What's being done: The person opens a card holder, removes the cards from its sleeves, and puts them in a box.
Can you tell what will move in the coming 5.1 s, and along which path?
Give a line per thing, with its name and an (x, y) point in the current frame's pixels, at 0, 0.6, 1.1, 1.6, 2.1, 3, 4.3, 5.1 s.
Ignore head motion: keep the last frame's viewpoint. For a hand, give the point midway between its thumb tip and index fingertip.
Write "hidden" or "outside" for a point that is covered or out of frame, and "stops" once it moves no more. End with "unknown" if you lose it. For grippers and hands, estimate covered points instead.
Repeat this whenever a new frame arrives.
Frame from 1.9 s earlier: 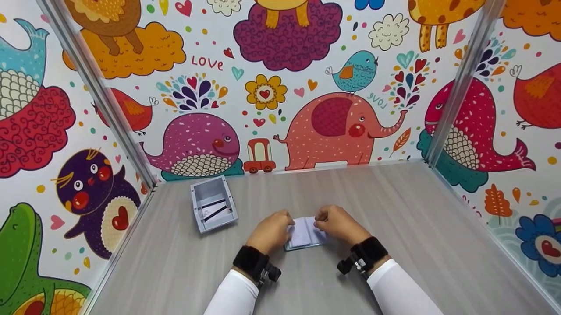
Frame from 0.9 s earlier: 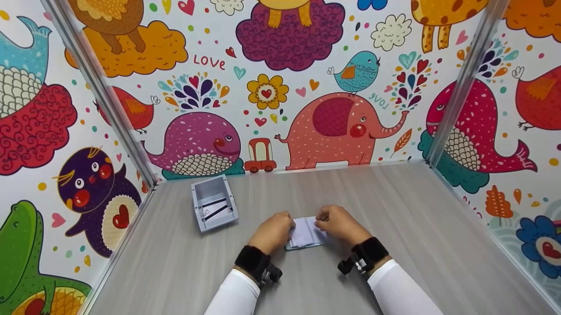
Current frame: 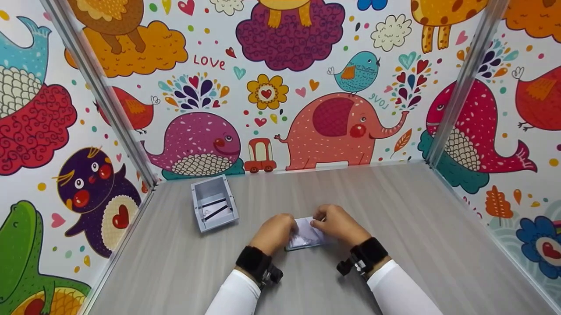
right hand: (313, 228) (308, 243) (311, 240) (312, 235) (317, 225) (331, 231) (310, 230) (310, 230)

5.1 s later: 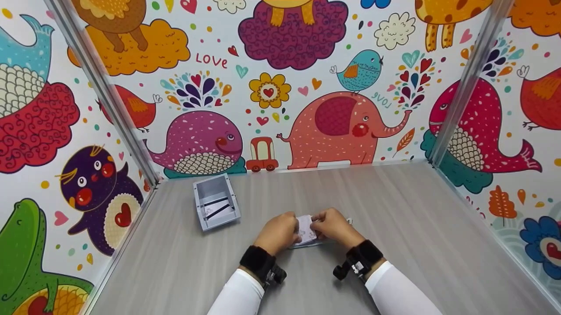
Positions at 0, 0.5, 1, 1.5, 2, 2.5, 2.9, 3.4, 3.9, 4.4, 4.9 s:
white card with black stripe: (305, 227) (306, 227) (307, 227) (308, 227) (316, 223) (317, 216) (313, 210) (308, 210) (309, 210) (307, 210) (293, 200)
left hand: (297, 241) (296, 242) (297, 242) (297, 241) (297, 242) (297, 238) (296, 224) (302, 212) (304, 213) (303, 214) (289, 206)
right hand: (312, 229) (313, 229) (310, 227) (311, 232) (321, 227) (320, 219) (316, 215) (312, 214) stops

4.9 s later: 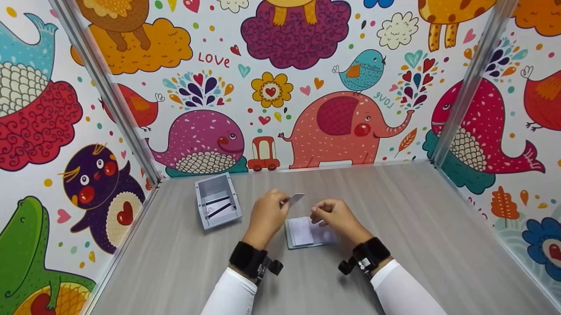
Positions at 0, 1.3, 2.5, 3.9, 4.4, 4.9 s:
white card with black stripe: (295, 199) hidden hidden (221, 208) stops
left hand: (290, 205) (221, 204) (227, 216) (283, 215) (293, 228) (297, 233)
right hand: (312, 215) (319, 226) stops

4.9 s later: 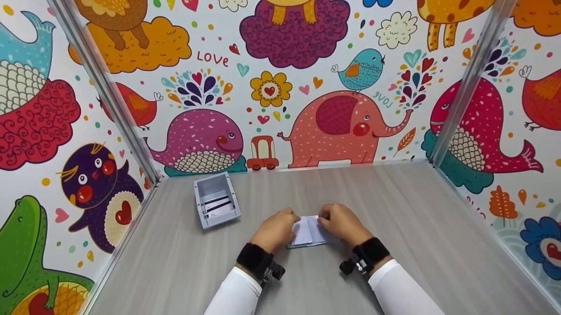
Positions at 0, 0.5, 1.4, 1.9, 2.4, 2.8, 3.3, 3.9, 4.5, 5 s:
right hand: (319, 225) (319, 225) (319, 224) (319, 225) (319, 225) (312, 227) (307, 238) (313, 240) (321, 235) (325, 229)

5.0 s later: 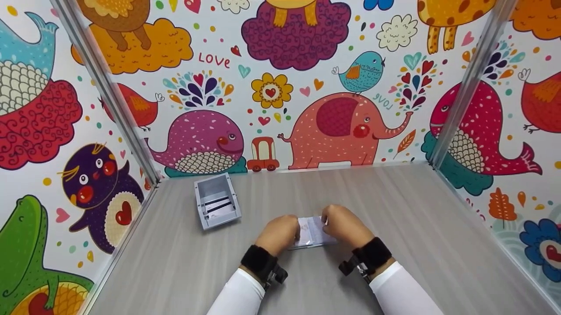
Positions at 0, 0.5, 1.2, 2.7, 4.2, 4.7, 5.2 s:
card holder with clear sleeves: (312, 233) (312, 232) (313, 232) (312, 235) (310, 244) stops
right hand: (325, 230) (331, 233) (328, 233) (315, 232) stops

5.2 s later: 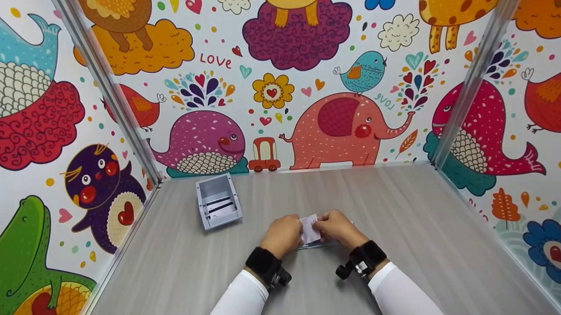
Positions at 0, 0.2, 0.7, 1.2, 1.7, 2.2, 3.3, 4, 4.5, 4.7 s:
white card with black stripe: (310, 228) (314, 226) (320, 215) (313, 210) (311, 209) (311, 210) (278, 193) (246, 199) (226, 203) (228, 204)
left hand: (298, 242) (298, 240) (299, 240) (296, 220) (304, 211) (306, 213) (273, 199) (227, 205) (215, 209) (217, 210)
right hand: (315, 233) (319, 230) (323, 218) (318, 215) (314, 215) (313, 216) (317, 223) stops

